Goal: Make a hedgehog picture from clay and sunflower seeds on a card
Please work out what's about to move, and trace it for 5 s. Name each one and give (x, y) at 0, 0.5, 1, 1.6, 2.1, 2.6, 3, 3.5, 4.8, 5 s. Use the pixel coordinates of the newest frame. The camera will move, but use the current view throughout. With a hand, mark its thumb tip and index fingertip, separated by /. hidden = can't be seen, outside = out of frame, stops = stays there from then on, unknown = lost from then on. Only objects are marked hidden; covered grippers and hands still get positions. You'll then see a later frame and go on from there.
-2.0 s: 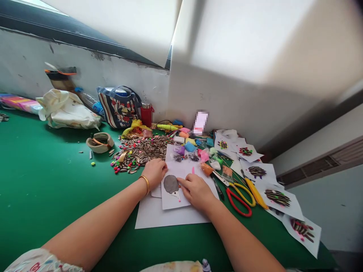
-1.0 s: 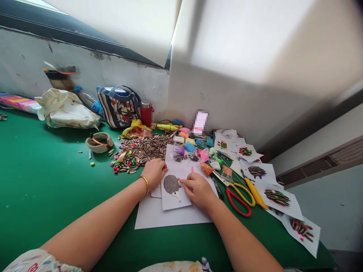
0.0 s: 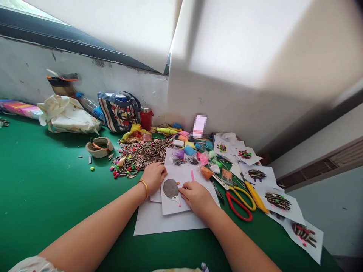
pink plastic clay tool: (192, 175) (192, 175) (192, 175) (193, 177) (195, 176) (184, 187) (183, 186) (186, 178) (186, 183) (186, 183)
left hand: (166, 173)/(165, 174) (166, 173)/(165, 174) (166, 173)/(165, 174) (167, 173)/(166, 173) (165, 204)/(172, 173) (165, 200)/(172, 171) (165, 201)/(172, 171) (167, 194)/(172, 171) (174, 206)/(178, 174) (173, 206)/(178, 174)
right hand: (183, 193)/(178, 191) (183, 193)/(178, 191) (183, 194)/(178, 192) (193, 181)/(194, 175) (200, 181)/(197, 179) (187, 190)/(180, 188) (187, 189)/(181, 187) (190, 180)/(186, 179) (190, 183)/(186, 184) (190, 183)/(187, 184)

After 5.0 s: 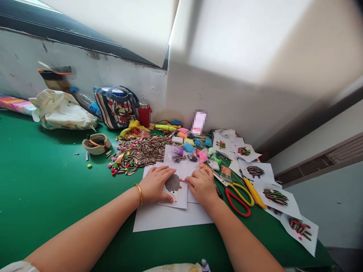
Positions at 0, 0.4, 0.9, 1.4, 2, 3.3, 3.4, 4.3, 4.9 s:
pink plastic clay tool: (185, 181) (185, 180) (186, 179) (184, 180) (185, 179) (184, 189) (184, 189) (184, 187) (191, 174)
right hand: (189, 180)/(186, 181) (189, 180)/(186, 181) (190, 179)/(187, 180) (188, 180)/(186, 181) (189, 179)/(186, 180) (187, 187)/(185, 189) (187, 188)/(185, 189) (187, 186)/(185, 187) (198, 178)/(192, 171)

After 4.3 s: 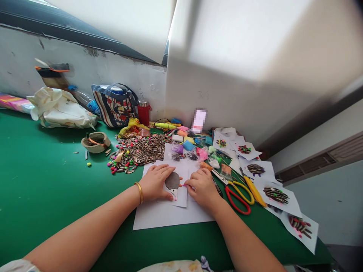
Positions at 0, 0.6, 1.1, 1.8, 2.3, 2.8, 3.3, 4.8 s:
pink plastic clay tool: (184, 185) (191, 172) (206, 180) stops
left hand: (173, 202)/(177, 169) (171, 199)/(176, 167) (170, 198)/(175, 167) (165, 188)/(170, 162) (163, 178)/(167, 171) (164, 178)/(168, 171) (163, 178)/(168, 171) (174, 187)/(181, 182)
right hand: (187, 184)/(185, 186) (198, 176)/(192, 169) (186, 182)/(178, 168) (188, 179)/(182, 166) (183, 185)/(174, 179) (176, 189)/(168, 185) (181, 192)/(172, 191) (188, 182)/(182, 183)

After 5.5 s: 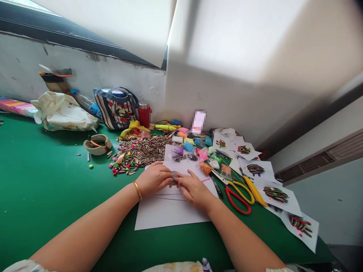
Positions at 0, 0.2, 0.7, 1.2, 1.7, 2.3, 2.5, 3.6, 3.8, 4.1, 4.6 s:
handful of sunflower seeds: hidden hidden hidden hidden hidden (157, 140) (148, 136) (155, 163) (164, 171) (165, 173) (157, 167)
single sunflower seed: hidden hidden hidden hidden hidden hidden hidden hidden hidden (171, 168) (173, 185)
left hand: (171, 180)/(174, 180) (169, 176)/(171, 181) (172, 184)/(180, 179) (175, 192)/(181, 184) (158, 153)/(158, 146) (160, 145)/(159, 147) (152, 134)/(149, 139) (159, 157)/(157, 160) (170, 163)/(168, 168) (171, 166)/(168, 171) (160, 160)/(158, 165)
right hand: (184, 189)/(177, 188) (183, 188)/(176, 186) (184, 187)/(178, 186) (185, 184)/(179, 182) (186, 178)/(182, 173) (186, 178)/(183, 174) (186, 178)/(183, 174) (189, 174)/(184, 170) (179, 164)/(177, 166) (173, 169)/(174, 169) (177, 186)/(174, 188)

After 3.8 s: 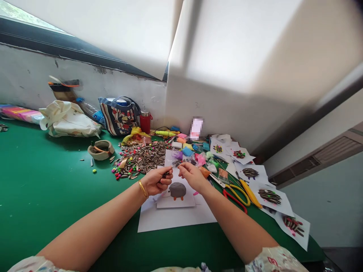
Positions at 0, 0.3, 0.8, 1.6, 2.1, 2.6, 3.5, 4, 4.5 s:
handful of sunflower seeds: (167, 175) (167, 176) (159, 171) (160, 171) (160, 171) (163, 175) (165, 179) (159, 173) (159, 174)
single sunflower seed: hidden (173, 172) (174, 188) (172, 191) (171, 190) (172, 191) (172, 191) (172, 191) hidden
single sunflower seed: hidden hidden hidden hidden hidden hidden (170, 173) (176, 180) (173, 187)
left hand: (172, 167)/(170, 172) (173, 169)/(170, 174) (162, 165)/(161, 169) (163, 165)/(162, 168) (163, 165)/(162, 168) (167, 167)/(167, 172) (171, 171)/(169, 177) (163, 166)/(162, 171) (164, 167)/(163, 171)
right hand: (180, 168)/(178, 170) (175, 172)/(176, 173) (178, 189)/(175, 191) (175, 189)/(173, 192) (176, 192)/(173, 192) (176, 179)/(172, 179) (173, 171)/(173, 172) (178, 180)/(175, 180) (177, 185)/(172, 187)

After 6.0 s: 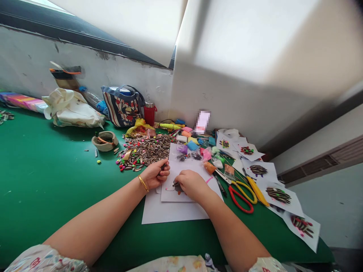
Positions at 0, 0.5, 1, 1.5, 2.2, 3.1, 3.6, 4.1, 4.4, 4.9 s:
handful of sunflower seeds: (163, 167) (163, 167) (163, 167) (169, 172) (170, 175) (165, 168) stops
single sunflower seed: hidden hidden hidden (172, 169) (175, 168) (176, 181) stops
left hand: (169, 160)/(167, 164) (169, 160)/(167, 164) (168, 160)/(167, 164) (173, 161)/(173, 169) (177, 165)/(175, 171) (170, 161)/(168, 165) stops
right hand: (180, 183)/(176, 184) (180, 186)/(174, 186) (180, 187)/(175, 188) (175, 170)/(172, 169) (178, 168)/(178, 168) (181, 179)/(174, 182) stops

